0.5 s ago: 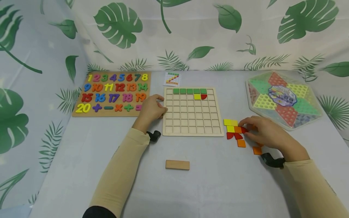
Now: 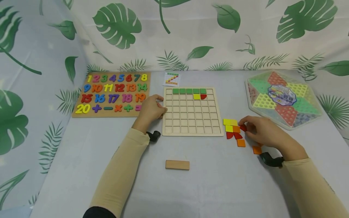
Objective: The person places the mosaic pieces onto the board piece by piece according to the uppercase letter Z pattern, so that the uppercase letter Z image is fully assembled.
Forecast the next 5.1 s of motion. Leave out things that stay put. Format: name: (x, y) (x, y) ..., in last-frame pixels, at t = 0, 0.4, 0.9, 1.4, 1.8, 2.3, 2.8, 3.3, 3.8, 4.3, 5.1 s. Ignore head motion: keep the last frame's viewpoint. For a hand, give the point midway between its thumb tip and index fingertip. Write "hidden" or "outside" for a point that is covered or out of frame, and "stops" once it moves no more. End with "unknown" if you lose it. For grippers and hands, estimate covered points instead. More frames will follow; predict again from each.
red quarter-circle tile: (243, 128) (243, 128) (219, 110) (199, 102) stops
yellow square tile: (234, 122) (234, 122) hidden hidden hidden hidden hidden (233, 122) (234, 122) (235, 121) (208, 106)
right hand: (247, 130) (247, 131) (224, 113) (204, 103) (203, 102) (204, 103) (221, 111) (235, 122) (236, 123) (237, 123) (212, 106)

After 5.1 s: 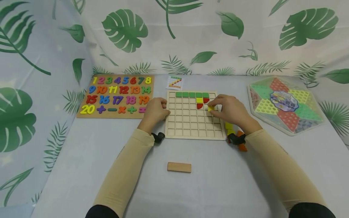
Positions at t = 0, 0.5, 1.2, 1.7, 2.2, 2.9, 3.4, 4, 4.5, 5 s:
yellow square tile: (210, 109) (193, 105) stops
red quarter-circle tile: (231, 139) (231, 139) (231, 139) (231, 139) (231, 139) (232, 139) (232, 139) (231, 140) (217, 125) (197, 113)
right hand: (215, 110) (197, 106) (197, 106) (206, 110) (226, 124) (236, 140) (236, 141) (235, 141) (222, 128) (201, 115)

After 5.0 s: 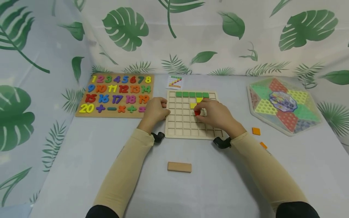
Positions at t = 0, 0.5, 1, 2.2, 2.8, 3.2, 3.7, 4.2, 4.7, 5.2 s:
yellow square tile: hidden hidden hidden hidden (230, 129) (230, 131) (230, 130) (209, 118) (187, 112) (185, 111)
right hand: (202, 115) (198, 112) (197, 113) (210, 116) (236, 129) (236, 132) (234, 131) (215, 120) (194, 112) (191, 112)

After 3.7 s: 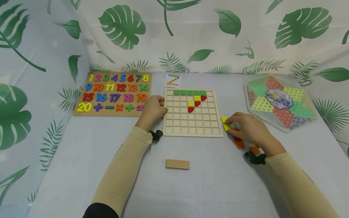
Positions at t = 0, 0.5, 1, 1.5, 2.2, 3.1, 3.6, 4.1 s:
yellow square tile: (227, 127) (207, 116) (185, 110) stops
red quarter-circle tile: hidden hidden hidden hidden hidden (237, 134) (235, 137) (228, 135)
right hand: (231, 128) (213, 117) (191, 110) (188, 110) (195, 111) (237, 135) (241, 137) (232, 137)

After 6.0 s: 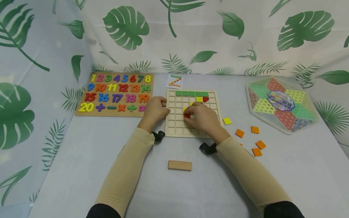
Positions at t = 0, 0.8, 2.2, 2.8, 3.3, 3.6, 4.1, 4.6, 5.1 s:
yellow square tile: (227, 121) hidden (226, 121) (226, 120) (215, 115) (197, 113) (179, 116) stops
right hand: (190, 117) (201, 116) (231, 122) (232, 120) (221, 116) (204, 115) (185, 117) (184, 117) (201, 117)

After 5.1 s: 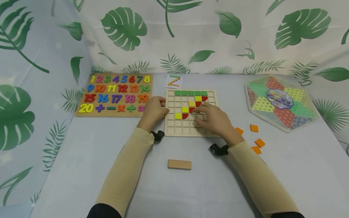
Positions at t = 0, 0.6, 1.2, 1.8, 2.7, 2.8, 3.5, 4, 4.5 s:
orange square tile: (239, 131) (239, 131) (239, 131) (208, 124) (178, 123) stops
right hand: (200, 117) (231, 124) (243, 133) (214, 125) (184, 123) (184, 123) (192, 125) (223, 137) (241, 144)

